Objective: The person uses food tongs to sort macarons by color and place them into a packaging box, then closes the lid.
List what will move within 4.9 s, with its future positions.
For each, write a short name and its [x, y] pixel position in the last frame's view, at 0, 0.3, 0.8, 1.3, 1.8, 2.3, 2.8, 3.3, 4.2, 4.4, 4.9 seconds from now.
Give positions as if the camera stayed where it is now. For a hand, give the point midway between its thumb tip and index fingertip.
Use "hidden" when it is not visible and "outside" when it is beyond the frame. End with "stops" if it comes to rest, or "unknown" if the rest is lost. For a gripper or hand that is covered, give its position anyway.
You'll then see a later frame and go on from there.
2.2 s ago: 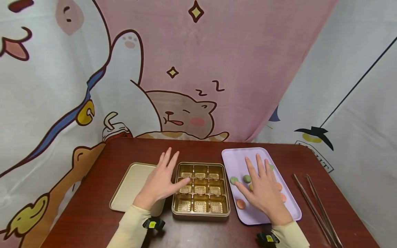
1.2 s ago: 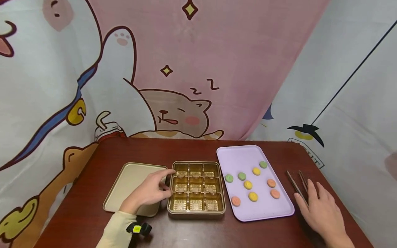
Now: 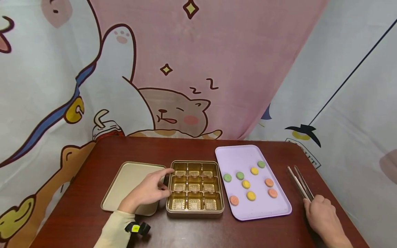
metal food tongs: [306, 193] [301, 186] [280, 184] [274, 186] [273, 185] [273, 184] [269, 183] [257, 184] [215, 198] [207, 202] [201, 206]
yellow macaron: [254, 171] [254, 171] [254, 171] [254, 171] [254, 169] [253, 168] [250, 164] [239, 165] [197, 184] [187, 191] [180, 199]
right hand: [318, 204] [313, 199] [293, 199] [286, 198] [284, 198] [283, 196] [279, 193] [270, 192] [234, 206] [227, 209] [222, 213]

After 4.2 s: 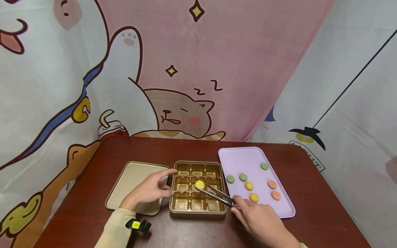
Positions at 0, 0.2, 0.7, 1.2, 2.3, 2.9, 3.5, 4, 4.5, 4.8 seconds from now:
metal food tongs: [220, 197] [211, 201] [206, 205] [206, 204] [254, 194] [268, 195] stops
yellow macaron: [200, 185] [190, 191] [183, 199] [181, 203] stops
right hand: [237, 207] [230, 210] [225, 214] [225, 212] [269, 204] [281, 203] [286, 207] stops

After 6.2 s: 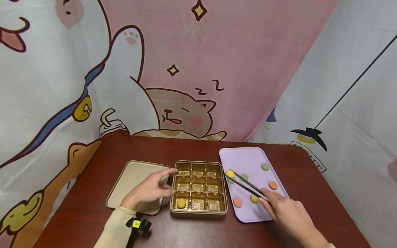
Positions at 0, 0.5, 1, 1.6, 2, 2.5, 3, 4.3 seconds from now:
metal food tongs: [251, 188] [227, 187] [207, 190] [206, 189] [206, 189] [212, 189] [222, 189] [254, 199]
yellow macaron: [230, 174] [206, 176] [186, 181] [183, 187] stops
right hand: [265, 199] [242, 196] [224, 195] [222, 194] [223, 195] [230, 198] [239, 198] [269, 208]

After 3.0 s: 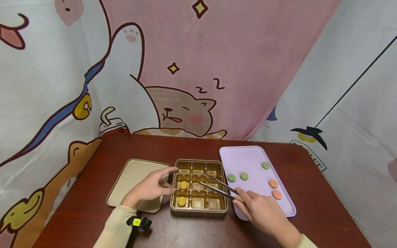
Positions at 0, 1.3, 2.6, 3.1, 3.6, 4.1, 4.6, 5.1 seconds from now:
metal food tongs: [222, 188] [254, 197] [276, 210] [276, 210] [275, 210] [274, 210] [271, 203] [259, 195]
yellow macaron: [255, 197] [255, 197] [255, 197] [255, 197] [255, 197] [254, 196] [251, 188] [240, 181]
right hand: [239, 197] [269, 207] [291, 223] [290, 224] [291, 223] [289, 221] [287, 216] [275, 208]

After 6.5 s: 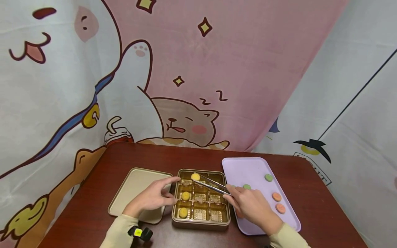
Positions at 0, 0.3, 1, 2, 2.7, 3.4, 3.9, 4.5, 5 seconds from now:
metal food tongs: [215, 186] [210, 185] [209, 182] [223, 182] [245, 188] [263, 193] [262, 196] [262, 197] [264, 199]
yellow macaron: [195, 177] [190, 176] [188, 182] stops
right hand: [230, 194] [226, 191] [224, 189] [237, 190] [261, 197] [277, 204] [276, 207] [275, 207] [277, 210]

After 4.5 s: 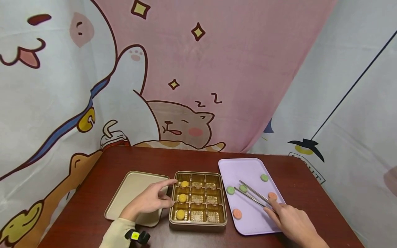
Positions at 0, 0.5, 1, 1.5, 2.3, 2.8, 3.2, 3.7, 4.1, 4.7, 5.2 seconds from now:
metal food tongs: [258, 197] [260, 199] [261, 200] [261, 200] [260, 196] [251, 198] [240, 205] [223, 217] [221, 217] [221, 217] [226, 210]
green macaron: [243, 188] [243, 188] [243, 188] [243, 188] [241, 182] [232, 184] [219, 192] [201, 207] [200, 209] [196, 217] [196, 217]
right hand: [271, 206] [273, 210] [274, 212] [274, 213] [272, 204] [265, 209] [255, 215] [238, 223] [237, 223] [238, 223] [243, 220]

